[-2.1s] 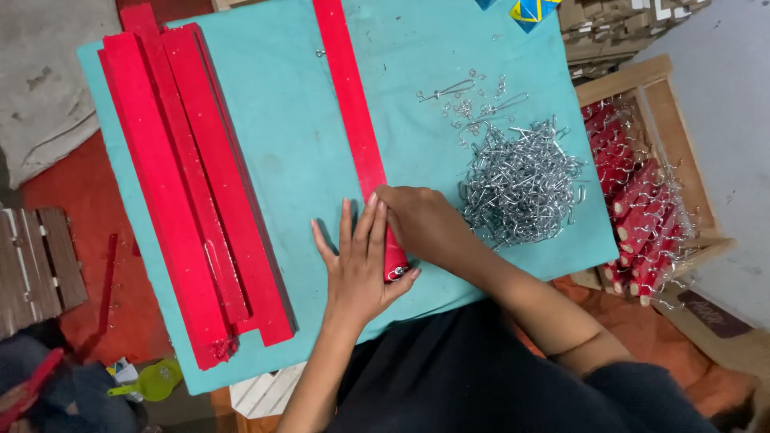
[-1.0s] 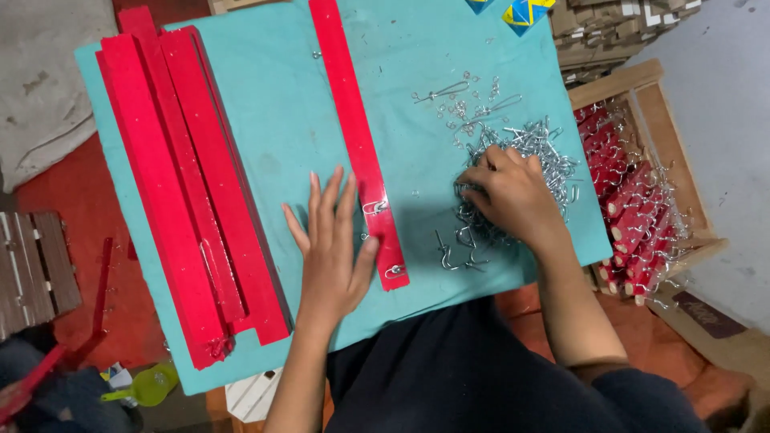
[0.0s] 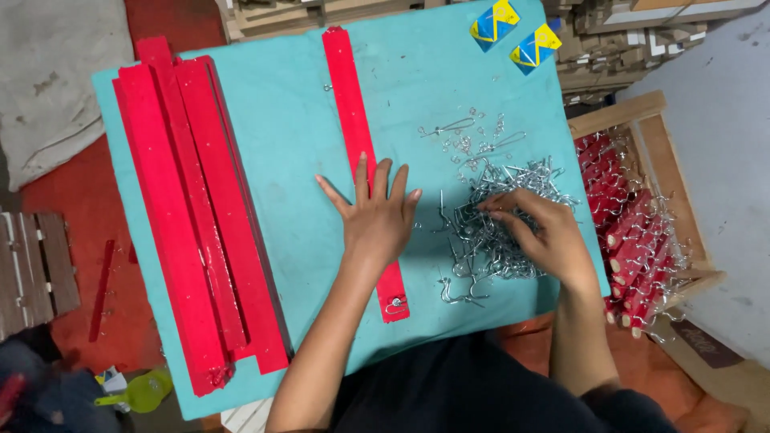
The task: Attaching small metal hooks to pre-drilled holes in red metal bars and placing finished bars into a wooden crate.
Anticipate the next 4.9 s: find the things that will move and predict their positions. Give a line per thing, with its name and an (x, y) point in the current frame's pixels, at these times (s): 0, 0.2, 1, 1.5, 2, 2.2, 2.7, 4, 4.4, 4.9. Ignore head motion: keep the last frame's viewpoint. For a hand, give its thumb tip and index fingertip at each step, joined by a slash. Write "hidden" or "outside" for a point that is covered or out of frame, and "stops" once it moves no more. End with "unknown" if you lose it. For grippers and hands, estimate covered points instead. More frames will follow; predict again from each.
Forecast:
small metal hook: hidden hidden (437, 235) (384, 181) (375, 168) (372, 171) hidden (361, 177) stops
left hand: (417, 193)/(404, 169) (420, 191)/(403, 156) (427, 234)/(421, 235) (337, 191)/(342, 176) (343, 189)/(348, 176) (338, 184)/(346, 169) (361, 149)/(356, 119) (426, 256)/(420, 232) (419, 242)/(420, 228) (411, 233)/(417, 224)
right hand: (494, 215)/(494, 215) (500, 214)/(498, 215) (441, 244)/(432, 222) (394, 183)/(390, 176) (387, 169)/(380, 164) (383, 174)/(376, 173) (375, 168)/(373, 168) (447, 262)/(442, 257) (427, 258)/(431, 244) (419, 257)/(413, 246)

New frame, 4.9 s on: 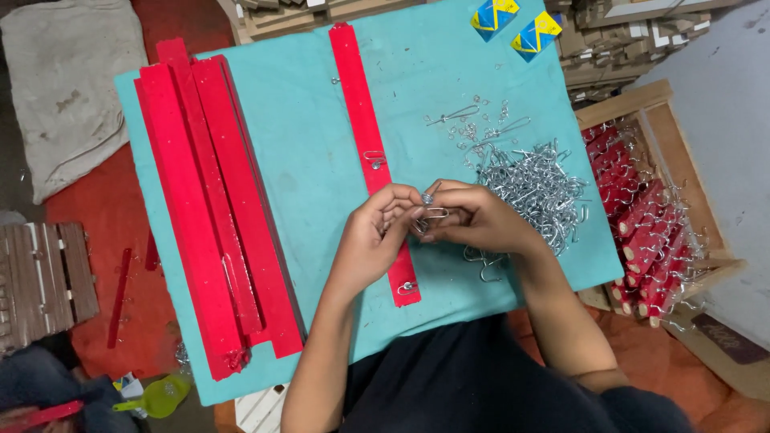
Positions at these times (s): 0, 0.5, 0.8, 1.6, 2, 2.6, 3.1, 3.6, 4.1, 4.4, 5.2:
small metal hook: (436, 214) (390, 106) (379, 84) (377, 95) (381, 96) (375, 100) (364, 109) (364, 120) (364, 131) stops
small metal hook: (425, 201) (321, 100) (322, 83) (335, 84) (335, 84) (336, 84) (327, 81) (334, 96) (346, 106) (356, 111) (361, 61)
left hand: (419, 209)/(425, 201) (319, 118)/(295, 99) (329, 111)/(352, 95) (349, 116)/(352, 102) (348, 116)/(351, 101) (351, 116)/(352, 101) (349, 96)/(351, 85) (330, 109)/(331, 100) (350, 121)/(336, 81) (353, 121)/(327, 72) (356, 123)/(339, 87)
right hand: (427, 235)/(421, 224) (381, 123)/(381, 111) (371, 93)/(372, 88) (377, 99)/(380, 87) (383, 92)/(380, 84) (378, 95)/(377, 89) (366, 105)/(368, 104) (364, 147)/(363, 136) (354, 112)/(346, 97) (366, 112)/(355, 111) (364, 59)/(371, 70)

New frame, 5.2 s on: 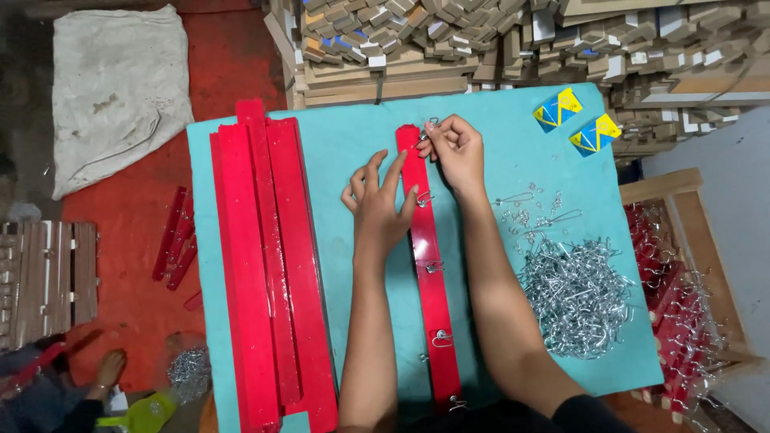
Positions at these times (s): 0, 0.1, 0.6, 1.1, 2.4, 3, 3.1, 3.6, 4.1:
red bar with hooks: (430, 267) (430, 267) (430, 267) (430, 267) (426, 269) (425, 271) (425, 273) (437, 271) (425, 283)
small metal hook: (428, 129) (429, 128) (430, 127) (420, 130) (409, 130) (406, 133) (403, 132) (414, 134) (400, 138)
left hand: (416, 190)/(405, 153) (417, 188)/(407, 151) (417, 186)/(407, 148) (418, 186)/(407, 149) (412, 188)/(389, 154) (414, 187)/(390, 156) (413, 188)/(391, 158) (400, 179)/(398, 178) (387, 182)/(386, 180)
right hand: (429, 125)/(433, 136) (432, 123)/(436, 135) (432, 123)/(437, 137) (420, 130)/(426, 141) (417, 132)/(412, 133) (414, 135)/(415, 132) (406, 139)/(411, 136) (453, 294)/(463, 289) (411, 306)/(427, 288)

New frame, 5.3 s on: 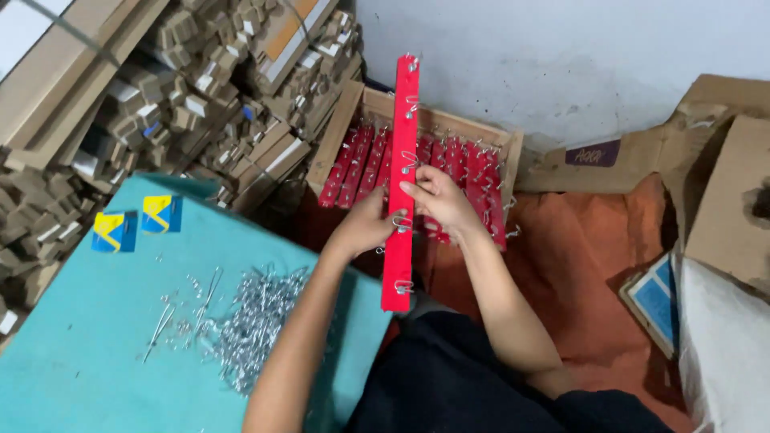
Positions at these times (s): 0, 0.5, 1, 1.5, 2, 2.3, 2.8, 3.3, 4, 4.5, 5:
red bar with hooks: (403, 178) (380, 179) (385, 191) (387, 195) (390, 193) (390, 192) (390, 189) (403, 176) hidden hidden hidden
small metal hook: (401, 223) (373, 199) hidden hidden hidden hidden hidden hidden hidden hidden hidden
left hand: (406, 212)/(398, 198) (376, 193)/(371, 187) (379, 201)/(374, 195) (382, 202)/(377, 196) (385, 203)/(380, 197) (385, 206)/(380, 199) (392, 172)/(385, 170) (389, 167)/(387, 168) (212, 403)/(217, 373) outside outside
right hand: (403, 185)/(407, 180) (399, 178)/(402, 171) (399, 192)/(401, 185) (404, 198)/(408, 195) (409, 192)/(411, 191) (408, 188)/(410, 188) (398, 192)/(404, 187) (406, 176)/(404, 166) (275, 342)/(258, 338) (228, 430)/(214, 429) outside

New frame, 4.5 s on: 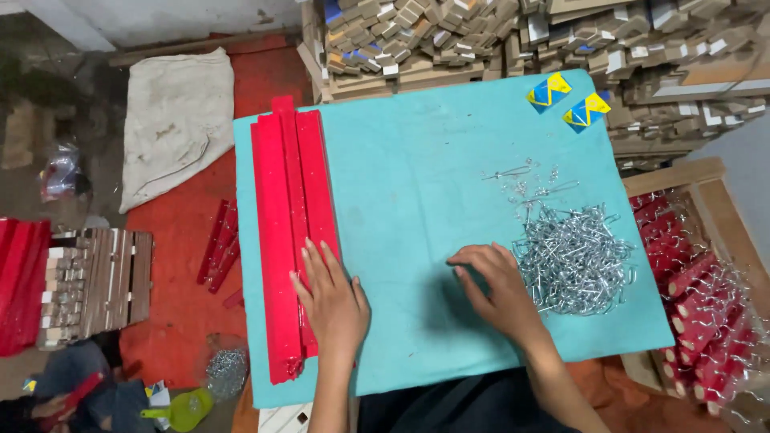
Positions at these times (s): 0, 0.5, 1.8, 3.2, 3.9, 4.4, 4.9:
plain red bar: (320, 229) (375, 232) (427, 213) (447, 214) (466, 145) (418, 216) (417, 216)
left hand: (354, 281)/(324, 244) (401, 280)/(387, 238) (430, 276)/(426, 228) (403, 259)/(390, 224) (434, 278)/(409, 246) (453, 293)/(427, 237) (448, 288)/(433, 232)
right hand: (457, 272)/(448, 261) (420, 274)/(414, 253) (428, 237)/(434, 207) (440, 219)/(437, 200) (466, 117)/(475, 158) (408, 170)/(431, 191) (480, 170)/(480, 158)

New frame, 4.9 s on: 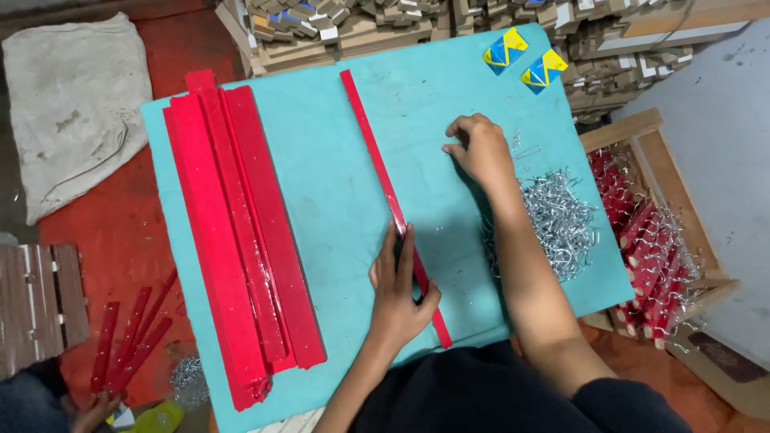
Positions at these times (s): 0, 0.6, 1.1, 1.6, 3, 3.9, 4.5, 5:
left hand: (432, 280)/(413, 224) (403, 189)/(371, 144) (398, 168)/(366, 116) (399, 172)/(367, 116) stops
right hand: (451, 150)/(451, 137) (384, 108)/(380, 97) (376, 110)/(379, 110) (376, 112)/(379, 112) (374, 111)/(377, 111) (383, 113)/(374, 107) (376, 116)/(378, 115) (373, 115)/(380, 119)

